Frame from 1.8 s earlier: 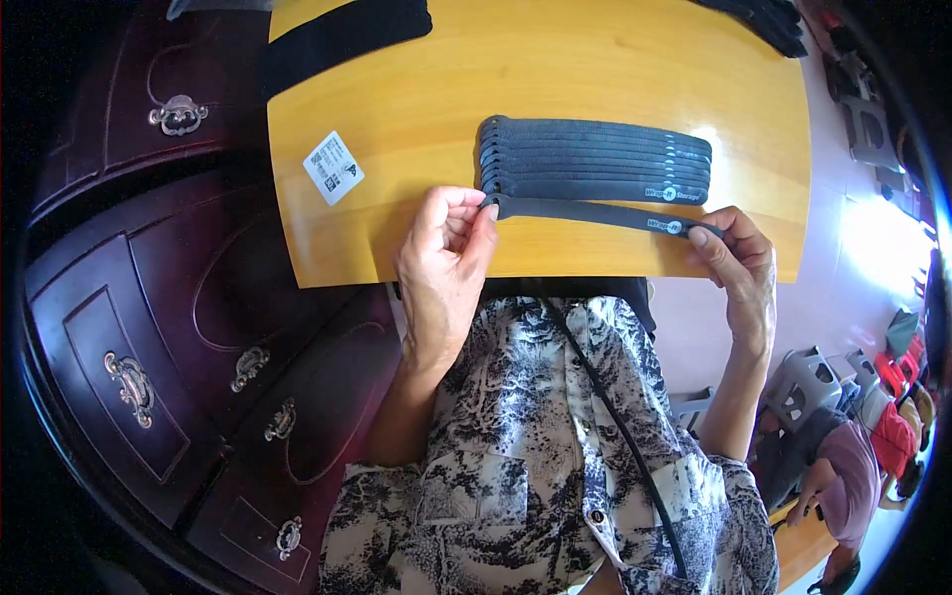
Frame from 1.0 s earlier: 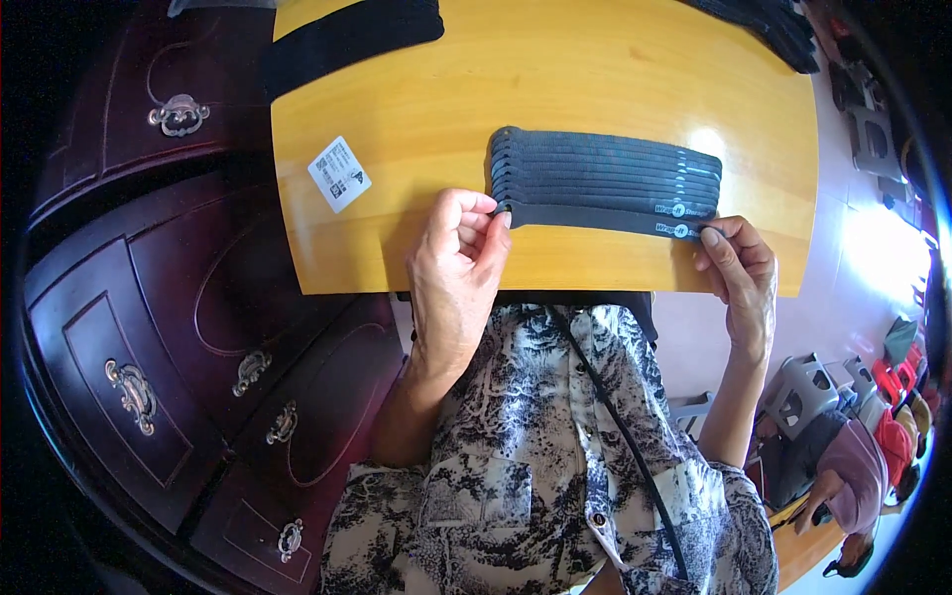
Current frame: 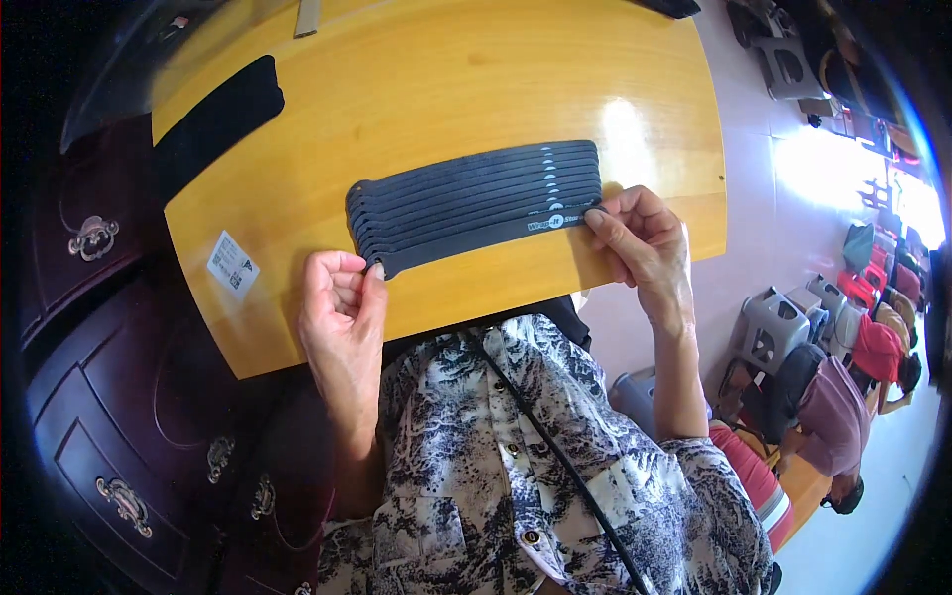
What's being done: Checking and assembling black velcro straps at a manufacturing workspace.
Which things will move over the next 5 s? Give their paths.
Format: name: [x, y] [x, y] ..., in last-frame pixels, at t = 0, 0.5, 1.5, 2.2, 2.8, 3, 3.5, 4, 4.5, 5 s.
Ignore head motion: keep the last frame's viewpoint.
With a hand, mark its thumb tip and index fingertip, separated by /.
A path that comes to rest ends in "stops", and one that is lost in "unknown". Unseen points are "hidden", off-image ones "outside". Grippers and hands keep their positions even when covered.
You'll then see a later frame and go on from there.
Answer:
small brown cardboard strip: [308, 16] [308, 16] [308, 16] outside [338, 203] [359, 232] [356, 201] [357, 209] [345, 65] [368, 0]
right hand: [594, 210]/[602, 217] [593, 208]/[605, 216] [518, 172]/[525, 105] [475, 214]/[471, 124] [499, 174]/[499, 106] [500, 162]/[499, 97] [463, 125]/[464, 66] [461, 124]/[460, 65] [463, 125]/[464, 69] [462, 135]/[462, 78]

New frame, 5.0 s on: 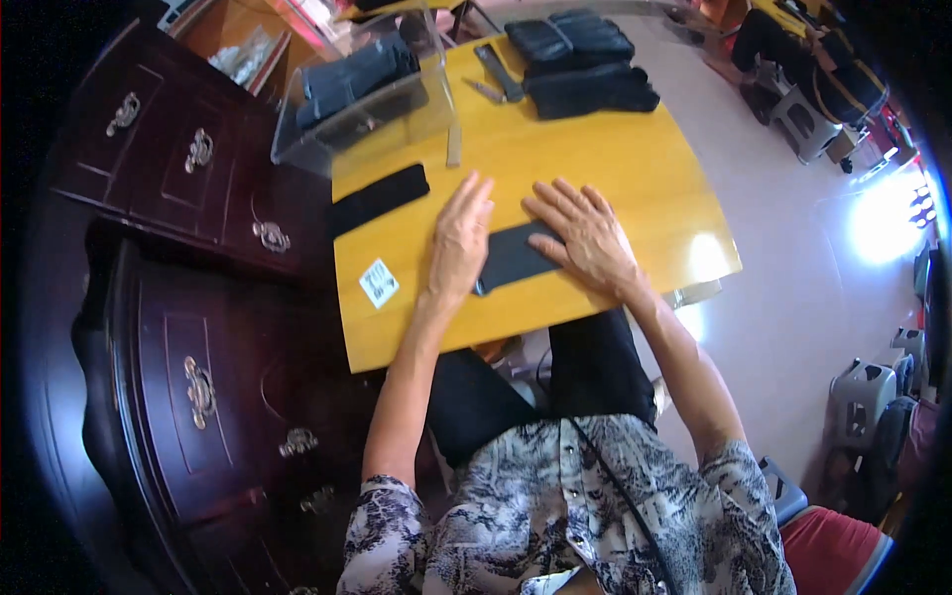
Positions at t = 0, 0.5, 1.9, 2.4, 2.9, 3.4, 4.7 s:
left hand: [481, 206]/[477, 175] [518, 241]/[508, 194] [516, 228]/[504, 185] [525, 260]/[511, 218] [545, 268]/[539, 220] [524, 277]/[505, 227] [433, 327]/[411, 283]
right hand: [533, 239]/[531, 199] [526, 212]/[512, 181] [528, 225]/[518, 188] [536, 273]/[523, 221] [562, 261]/[565, 214] [567, 267]/[576, 215] [462, 281]/[469, 214]

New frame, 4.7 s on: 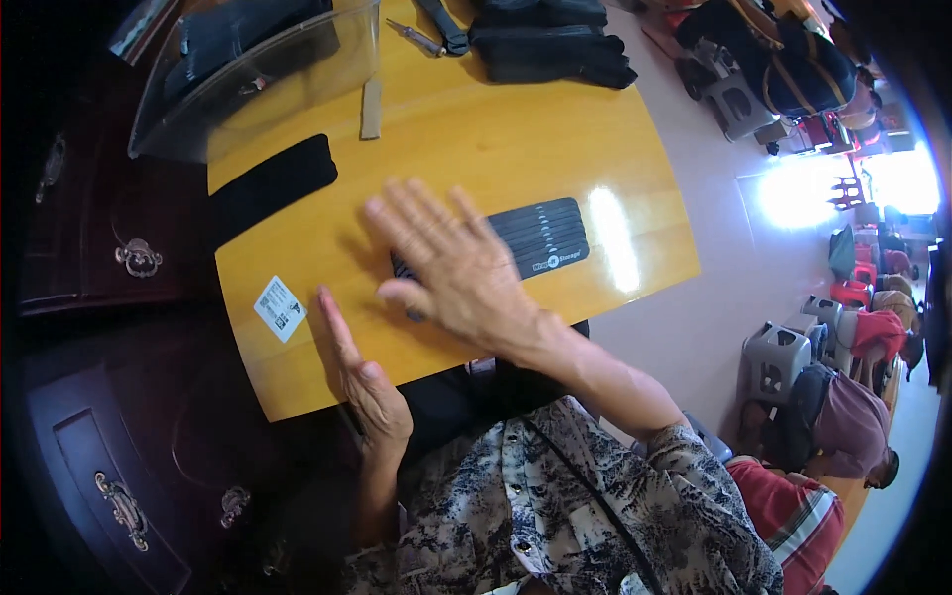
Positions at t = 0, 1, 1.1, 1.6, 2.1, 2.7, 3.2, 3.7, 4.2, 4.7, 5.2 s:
sheet of overlapped black velcro straps: [506, 245] [506, 245] [506, 245] [498, 256] [492, 261] [494, 267] [257, 312] [313, 306] [463, 267] [422, 314] [355, 299]
left hand: [369, 364]/[323, 294] [477, 261]/[457, 201] [485, 258]/[460, 197] [553, 264]/[529, 188] [560, 294]/[523, 179] [502, 272]/[454, 197] [264, 285]/[240, 238] [376, 346]/[406, 306] [434, 362]/[433, 341] [281, 351]/[359, 322] [272, 324]/[275, 302]
right hand: [388, 285]/[390, 197] [565, 245]/[559, 194] [569, 240]/[567, 191] [564, 240]/[575, 218] [570, 265]/[574, 248] [539, 282]/[545, 255] [472, 254]/[463, 211] [449, 305]/[427, 240] [485, 210]/[462, 222] [492, 306]/[458, 276] [477, 251]/[450, 254]

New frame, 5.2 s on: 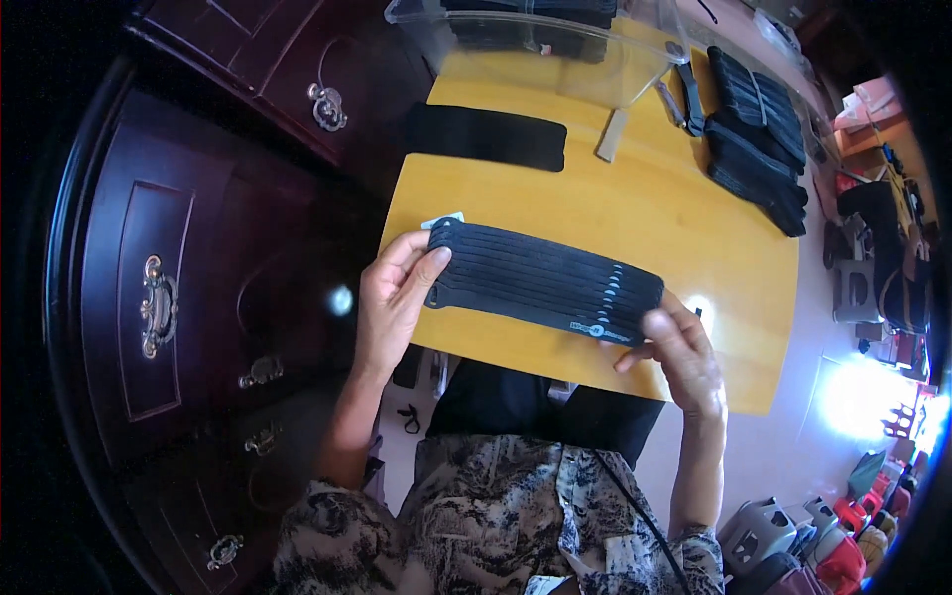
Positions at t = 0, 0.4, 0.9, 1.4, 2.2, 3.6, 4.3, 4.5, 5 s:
sheet of overlapped black velcro straps: [541, 281] [500, 146] [483, 128] [484, 129] [487, 130] [492, 129] stops
left hand: [446, 252]/[455, 236] [407, 144]/[412, 155] [411, 111]/[411, 121] [410, 114]/[409, 126] [416, 111]/[416, 120] [414, 110]/[412, 106] [433, 116]/[430, 98] [536, 159]/[546, 138] [610, 207]/[616, 196]
right hand: [653, 305]/[623, 294] [574, 154]/[590, 168] [546, 128]/[568, 117] [549, 131]/[569, 122] [552, 123]/[568, 132] [508, 163]/[511, 116] [740, 189]/[751, 162] [725, 151]/[731, 132] [688, 103]/[689, 104]

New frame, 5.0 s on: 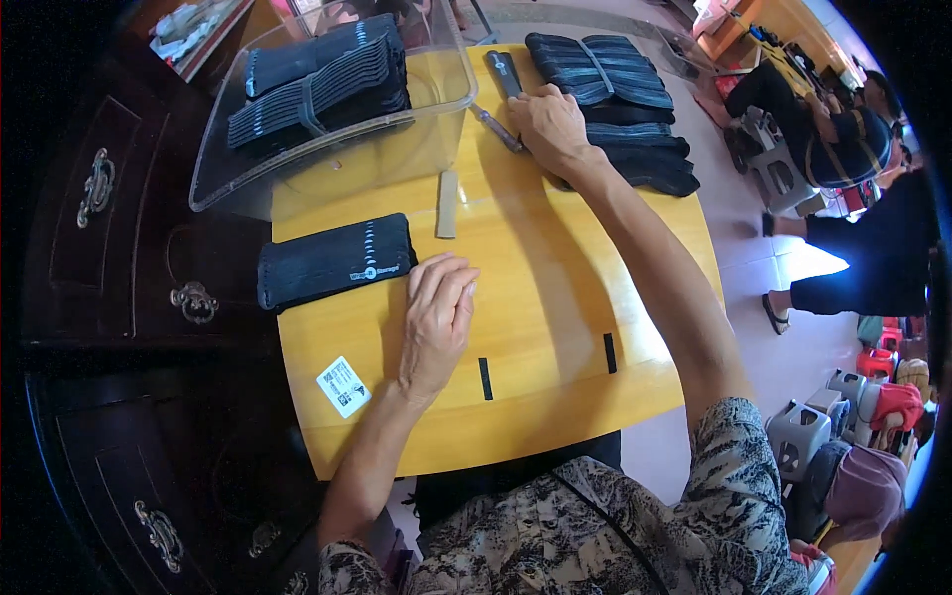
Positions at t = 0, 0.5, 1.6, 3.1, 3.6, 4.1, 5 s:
left hand: [470, 285]/[472, 272] [469, 280]/[472, 270] [459, 278]/[463, 271] [645, 186]/[661, 167] [648, 171]/[649, 155] [651, 176]/[650, 158] [663, 172]/[649, 161]
right hand: [519, 117]/[522, 116] [514, 111]/[515, 110] [670, 189]/[678, 168] [664, 197]/[689, 186] [674, 190]/[682, 182] [677, 185]/[669, 181] [670, 187]/[668, 190]

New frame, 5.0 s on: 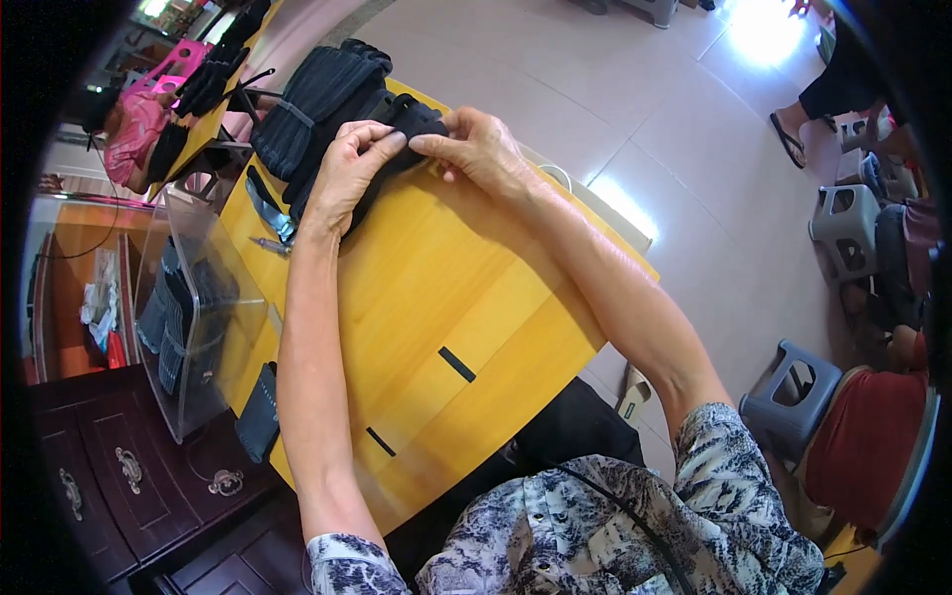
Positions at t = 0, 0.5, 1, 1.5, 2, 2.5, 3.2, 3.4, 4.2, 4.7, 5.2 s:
small bunch of black velcro straps: [387, 165] [375, 193] [378, 241] [438, 105] [512, 54] [601, 193] [512, 516] [499, 531] [455, 579] outside [554, 517]
left hand: [401, 138]/[394, 136] [391, 151]/[380, 105] [364, 167]/[341, 125] [376, 168]/[339, 126] [394, 242]/[365, 189] outside [621, 553]/[624, 541] unknown
right hand: [415, 145]/[434, 140] [408, 167]/[410, 158] [419, 224]/[408, 207] [534, 51]/[526, 66] [554, 59]/[543, 69] [665, 135]/[642, 138] outside/[453, 572] outside outside outside outside/[527, 579]

